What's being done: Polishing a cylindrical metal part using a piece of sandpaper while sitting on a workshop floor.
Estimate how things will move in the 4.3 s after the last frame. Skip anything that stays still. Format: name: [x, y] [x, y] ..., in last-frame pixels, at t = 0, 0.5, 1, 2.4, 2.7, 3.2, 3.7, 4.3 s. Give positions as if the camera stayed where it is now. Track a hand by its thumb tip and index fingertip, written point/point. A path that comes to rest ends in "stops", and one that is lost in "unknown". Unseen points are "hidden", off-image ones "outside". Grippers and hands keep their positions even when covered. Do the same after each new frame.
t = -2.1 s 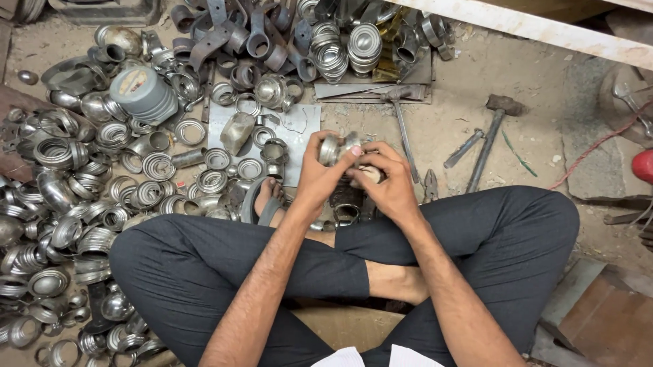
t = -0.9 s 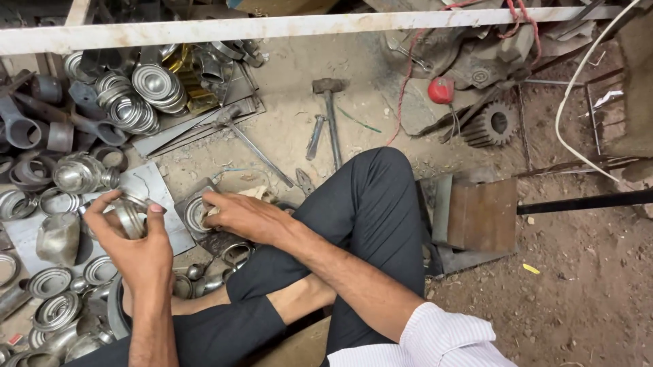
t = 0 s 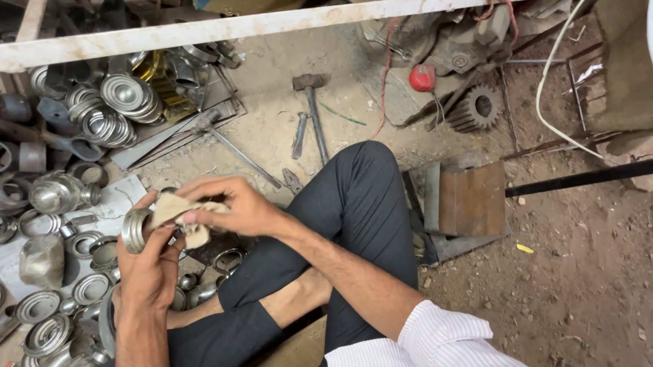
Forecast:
beige polishing cloth: [184, 215] [178, 227] [160, 227] [189, 203] [187, 200] [186, 198] [194, 195] [220, 211]
wide steel ring: [168, 204] [169, 210] [147, 208] [148, 212] [145, 209] [173, 215] [186, 212] [206, 205]
ribbed steel cap: [136, 230] [140, 234] [119, 239] [125, 233] [124, 230] [152, 230] [161, 228] [174, 233]
left hand: [169, 223]/[155, 195] [166, 229]/[161, 200] [140, 227]/[138, 212] [169, 222]/[131, 200] [164, 218]/[133, 198] [183, 222]/[167, 195] [173, 219]/[183, 199] [209, 229]/[191, 201]
right hand: [191, 221]/[181, 205] [200, 234]/[182, 210] [191, 240]/[181, 219] [200, 215]/[182, 203] [204, 212]/[182, 204] [208, 207]/[175, 197] [216, 206]/[185, 196] [211, 214]/[203, 204]

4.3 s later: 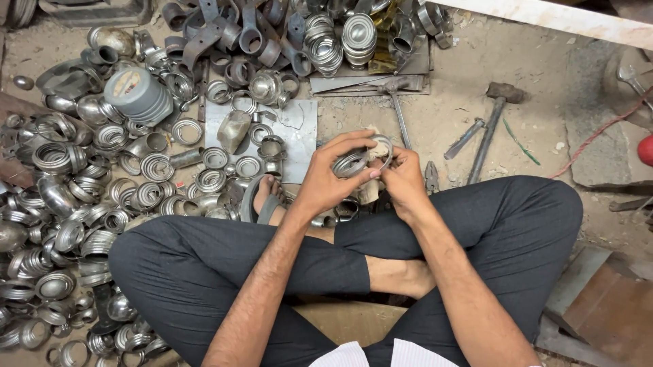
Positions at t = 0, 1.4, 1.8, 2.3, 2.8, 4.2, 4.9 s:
beige polishing cloth: [374, 163] [414, 133] [345, 147] [351, 150] [387, 148] stops
wide steel ring: [379, 153] [347, 155] [333, 157] [351, 159] [372, 162] [377, 159] [373, 155]
left hand: [378, 175]/[376, 143] [368, 165]/[351, 139] [315, 135]/[343, 137] [339, 136]/[346, 114] [375, 158]/[377, 156] [380, 170]/[372, 138] [372, 163]/[366, 139]
right hand: [372, 162]/[369, 150] [421, 132]/[417, 123] [368, 163]/[362, 142] [353, 171]/[355, 153] [393, 157]/[395, 148] [386, 151]/[393, 139] [385, 153]/[389, 144]

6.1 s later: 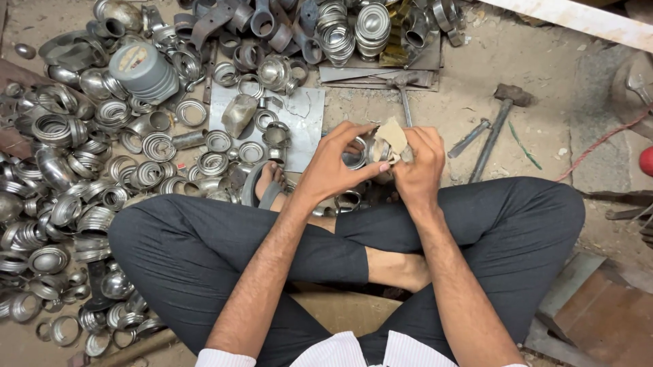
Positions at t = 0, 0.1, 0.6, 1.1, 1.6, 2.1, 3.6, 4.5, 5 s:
beige polishing cloth: [392, 138] [392, 139] [396, 147] [402, 134] [386, 153] [388, 155] [388, 155] [377, 154] [372, 156]
wide steel ring: [380, 150] [378, 151] [383, 153] [367, 129] [374, 142] [376, 141] [370, 143] [357, 141] [348, 139]
left hand: [387, 169]/[374, 125] [386, 167]/[375, 128] [385, 183]/[385, 128] [380, 155]/[368, 102] [382, 167]/[384, 118] [380, 167]/[385, 116] [370, 147]/[372, 131] [352, 137]/[356, 129] [349, 139]/[350, 130]
right hand: [392, 148]/[395, 137] [395, 149]/[397, 134] [400, 151]/[395, 135] [410, 138]/[404, 127] [397, 133]/[383, 139] [397, 133]/[382, 138] [396, 137]/[378, 138] [376, 152]/[366, 146] [371, 159]/[365, 150]

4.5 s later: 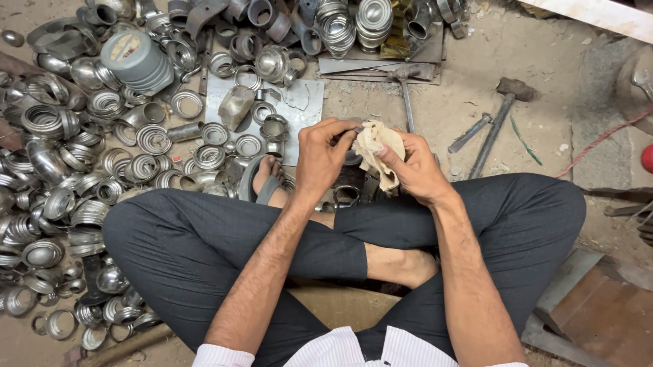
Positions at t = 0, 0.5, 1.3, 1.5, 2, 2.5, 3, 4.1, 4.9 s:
beige polishing cloth: [380, 149] [374, 151] [370, 138] [374, 141] [381, 144] [368, 140] [377, 149] [368, 146] [370, 145]
left hand: [353, 132]/[357, 124] [351, 134]/[351, 124] [346, 131]/[349, 125] [343, 132]/[344, 137] [352, 133]/[351, 122] [341, 132]/[341, 124] [354, 140]/[355, 134] [344, 130]/[349, 119] [343, 132]/[348, 121]
right hand: [378, 147]/[368, 141] [373, 154]/[367, 146] [380, 141]/[367, 138] [376, 152]/[378, 140] [379, 142]/[372, 132] [378, 138]/[352, 132] [375, 143]/[358, 143] stops

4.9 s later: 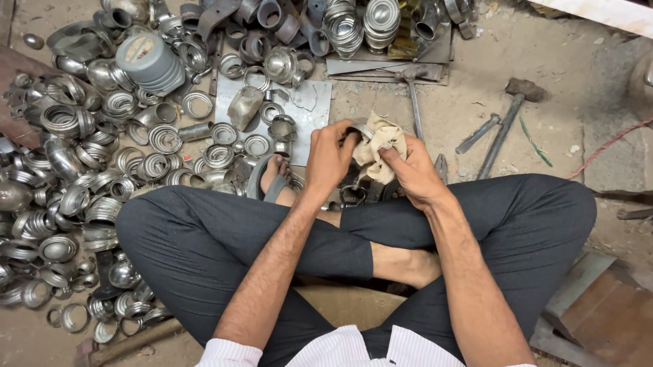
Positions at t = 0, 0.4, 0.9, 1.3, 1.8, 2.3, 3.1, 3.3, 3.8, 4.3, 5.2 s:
beige polishing cloth: [381, 146] [382, 151] [380, 149] [382, 153] [380, 148] [381, 152] [382, 154] [386, 157] [395, 141] [383, 144] [385, 154]
left hand: [354, 133]/[359, 122] [357, 138]/[363, 129] [352, 133]/[354, 126] [351, 140]/[354, 124] [355, 133]/[359, 134] [356, 134]/[362, 120] [357, 134]/[364, 118] [362, 139]/[368, 126] [375, 154]/[377, 106] [383, 155]/[378, 99] [361, 133]/[375, 116]
right hand: [381, 146]/[372, 142] [378, 140]/[372, 144] [380, 147]/[369, 141] [380, 145]/[372, 145] [379, 151]/[370, 143] [380, 149]/[374, 144] [383, 149]/[382, 135] [385, 147]/[378, 142] [398, 135]/[387, 130] [385, 147]/[377, 125] [385, 143]/[375, 134]

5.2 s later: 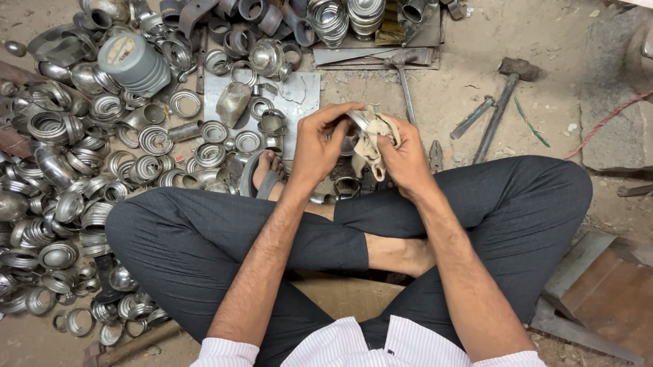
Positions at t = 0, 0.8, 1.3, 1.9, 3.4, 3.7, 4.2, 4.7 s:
wide steel ring: [358, 122] [356, 122] [356, 121] [360, 130] [355, 134] [352, 129] [355, 141] [355, 140]
left hand: [348, 122]/[361, 104] [345, 116]/[353, 102] [344, 119]/[353, 107] [350, 123]/[358, 114] [346, 128]/[354, 121] [344, 129]/[359, 113] [346, 133]/[364, 120] [347, 129]/[361, 120]
right hand: [373, 131]/[362, 123] [374, 129]/[362, 120] [372, 130]/[363, 132] [375, 147]/[362, 132] [369, 146]/[363, 140] [366, 145]/[357, 133] [370, 147]/[364, 142] [368, 141]/[359, 137]

